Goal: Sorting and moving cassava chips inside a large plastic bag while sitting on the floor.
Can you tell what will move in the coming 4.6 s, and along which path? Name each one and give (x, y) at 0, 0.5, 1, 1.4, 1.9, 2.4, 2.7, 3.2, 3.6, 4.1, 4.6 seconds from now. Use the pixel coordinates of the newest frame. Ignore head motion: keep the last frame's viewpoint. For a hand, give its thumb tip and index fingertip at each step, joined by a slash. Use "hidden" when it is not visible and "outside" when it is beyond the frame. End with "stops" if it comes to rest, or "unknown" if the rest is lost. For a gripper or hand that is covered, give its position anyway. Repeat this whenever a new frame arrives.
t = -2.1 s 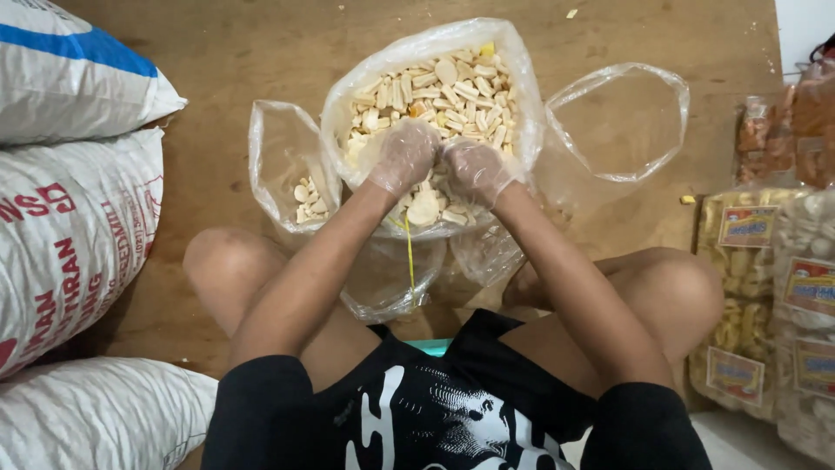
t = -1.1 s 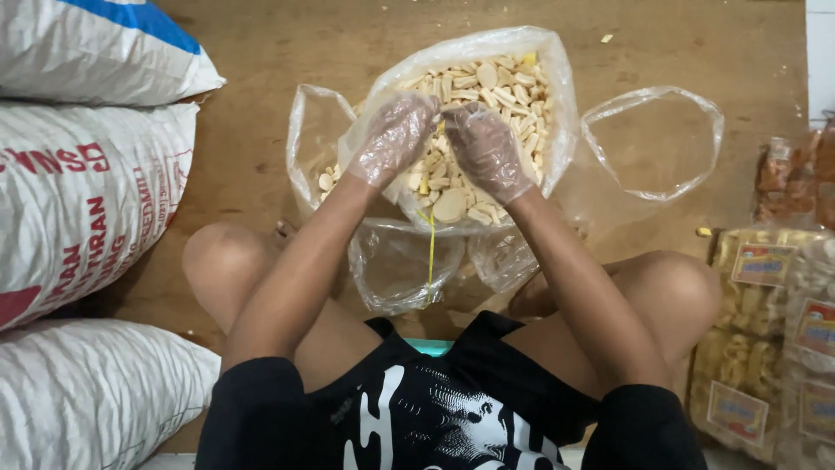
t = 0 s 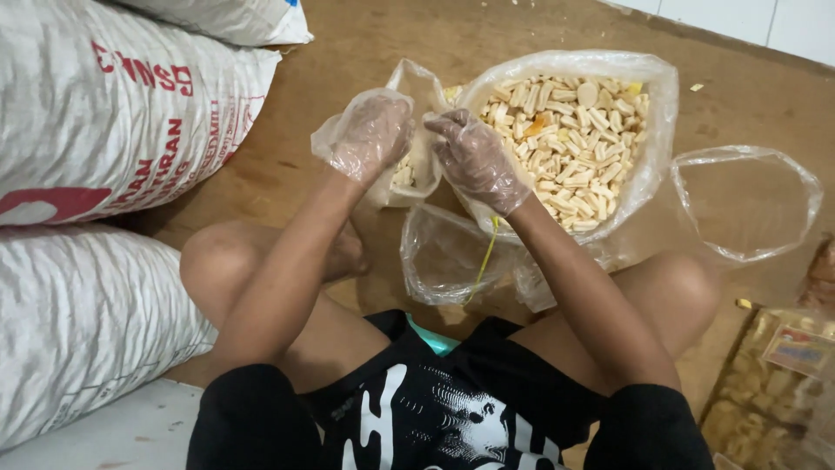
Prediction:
handful of pale cassava chips: hidden hidden hidden hidden hidden hidden hidden (532, 127) (464, 122) (419, 135) (440, 130)
left hand: (402, 131)/(391, 128) (500, 142)/(495, 137) (545, 160)/(544, 157) (555, 159)/(551, 156) (557, 156)/(552, 161) (551, 154)/(540, 163) (536, 148)/(527, 155) (486, 116)/(503, 100) (444, 119)/(456, 110) (399, 126)/(396, 126) (433, 124)/(424, 125)
right hand: (436, 143)/(423, 123) (519, 145)/(529, 118) (585, 170)/(610, 149) (583, 160)/(607, 158) (569, 169)/(575, 157) (559, 157)/(560, 149) (566, 152)/(567, 158) (559, 124)/(557, 126) (492, 127)/(484, 115) (440, 144)/(431, 120) (450, 141)/(440, 126)

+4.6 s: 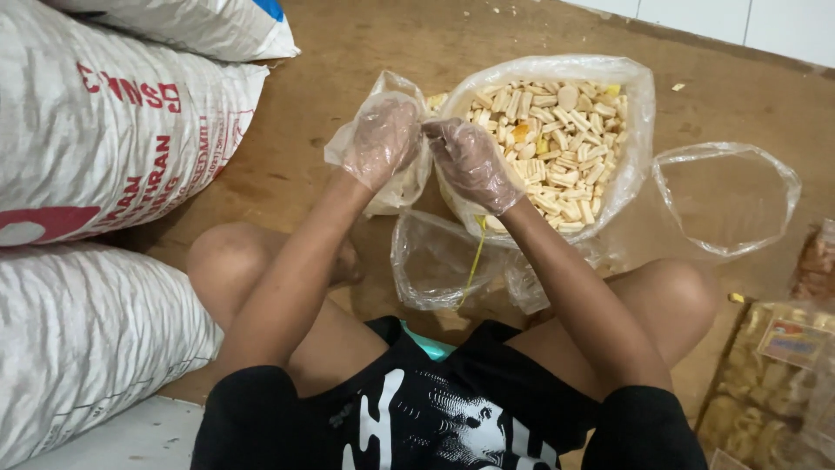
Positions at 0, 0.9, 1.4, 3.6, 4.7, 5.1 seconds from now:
left hand: (418, 127)/(408, 128) (511, 163)/(507, 168) (522, 166)/(514, 170) (455, 136)/(451, 139) (550, 138)/(547, 134) (572, 126)/(570, 120)
right hand: (434, 144)/(423, 129) (524, 166)/(539, 158) (509, 179)/(522, 168) (468, 143)/(463, 122) (576, 156)/(576, 144) (579, 155)/(610, 115)

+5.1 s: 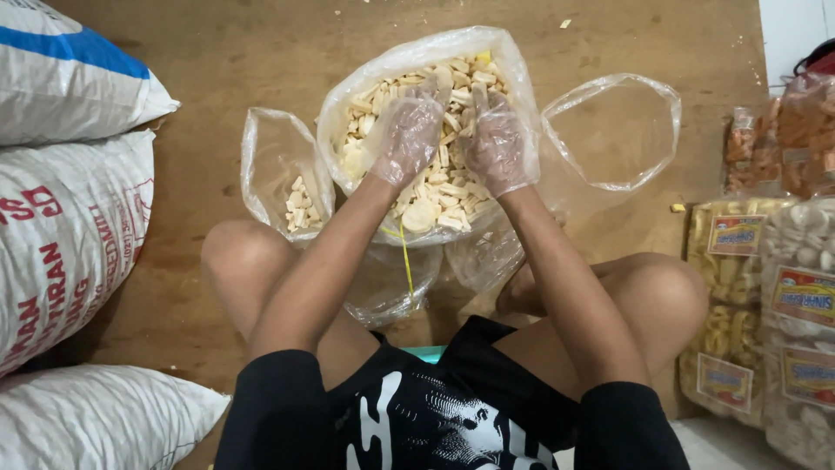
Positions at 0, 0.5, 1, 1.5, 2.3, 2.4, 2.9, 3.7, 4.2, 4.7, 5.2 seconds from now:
handful of pale cassava chips: hidden hidden (442, 122) (409, 119) (284, 179) (280, 182) (282, 188) hidden hidden hidden hidden
left hand: (437, 115)/(436, 109) (437, 112)/(432, 122) (437, 132)/(421, 128) (403, 132)/(391, 120) (262, 178)/(262, 188) (258, 189)/(255, 194) (254, 175)/(260, 183) (349, 137)/(348, 144) (395, 126)/(396, 122) (400, 131)/(396, 132) (397, 134)/(391, 132)
right hand: (462, 138)/(475, 91) (448, 142)/(454, 118) (447, 129)/(446, 120) (412, 129)/(401, 113) (260, 201)/(245, 184) (257, 203)/(244, 182) (265, 208)/(241, 180) (369, 142)/(363, 117) (444, 142)/(427, 120) (422, 161)/(414, 133) (416, 162)/(413, 138)

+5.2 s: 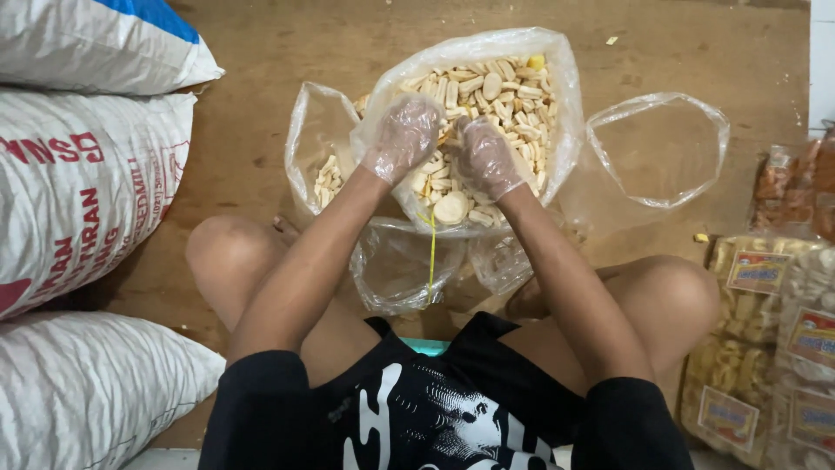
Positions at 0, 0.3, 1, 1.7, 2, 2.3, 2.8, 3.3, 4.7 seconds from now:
handful of pale cassava chips: (451, 123) (443, 127) (328, 140) hidden hidden hidden hidden hidden hidden
left hand: (440, 124)/(434, 122) (427, 123)/(422, 119) (299, 128)/(301, 128) (370, 123)/(377, 114) (422, 128)/(427, 141) (429, 129)/(432, 144) (411, 133)/(426, 127) (398, 149)/(400, 133) (436, 152)/(428, 158)
right hand: (455, 154)/(455, 130) (455, 141)/(455, 131) (340, 142)/(335, 116) (444, 107)/(439, 96) (456, 143)/(447, 130) (447, 146)/(449, 138) (442, 131)/(452, 141) (420, 141)/(431, 157) (495, 169)/(482, 159)

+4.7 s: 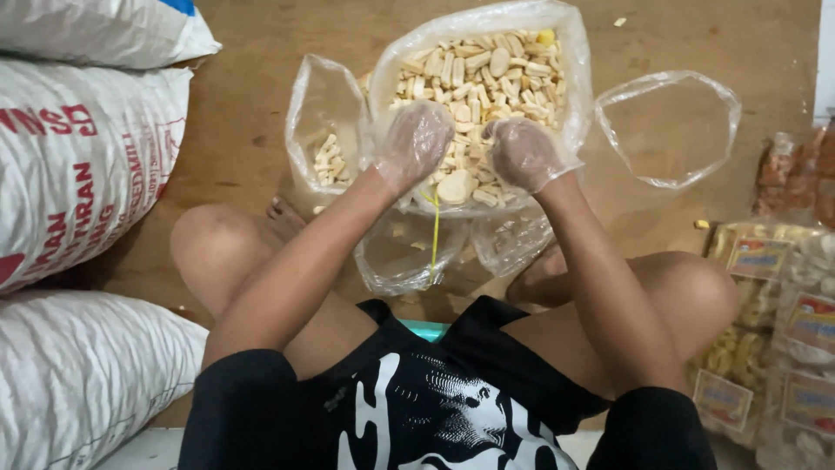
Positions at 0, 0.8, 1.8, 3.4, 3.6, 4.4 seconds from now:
left hand: (444, 131)/(436, 138) (472, 130)/(462, 144) (448, 127)/(444, 127) (414, 119)/(417, 117) (433, 129)/(434, 121) (451, 129)/(451, 134)
right hand: (503, 150)/(490, 140) (484, 159)/(486, 150) (474, 134)/(477, 129) (485, 139)/(471, 125) (489, 137)/(490, 132) (466, 128)/(470, 128)

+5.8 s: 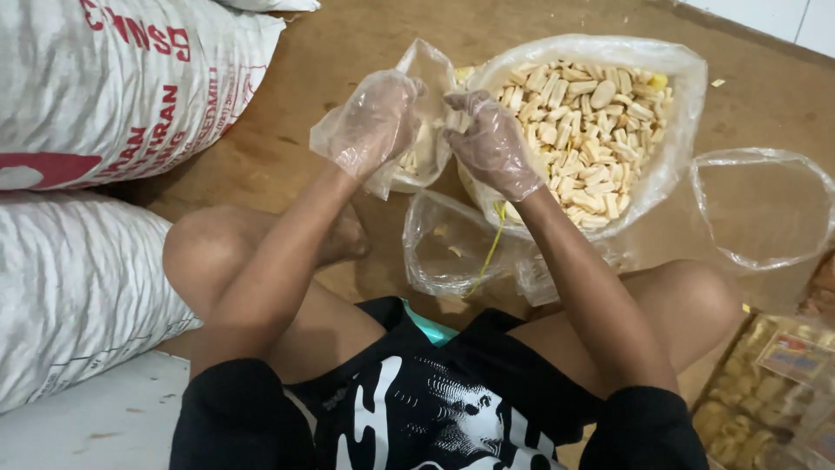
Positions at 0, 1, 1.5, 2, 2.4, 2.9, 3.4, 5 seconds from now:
handful of pale cassava chips: hidden hidden hidden (560, 173) (557, 159) (535, 127) (456, 122) hidden
left hand: (384, 101)/(390, 83) (520, 154)/(523, 144) (527, 200)/(534, 179) (537, 183)/(532, 177) (543, 170)/(542, 159) (518, 132)/(516, 118) (432, 123)/(436, 100) (526, 136)/(516, 140)
right hand: (450, 137)/(450, 102) (581, 174)/(586, 144) (581, 222)/(591, 184) (568, 186)/(572, 181) (558, 174)/(563, 162) (535, 136)/(536, 123) (458, 129)/(453, 113) (570, 170)/(578, 143)

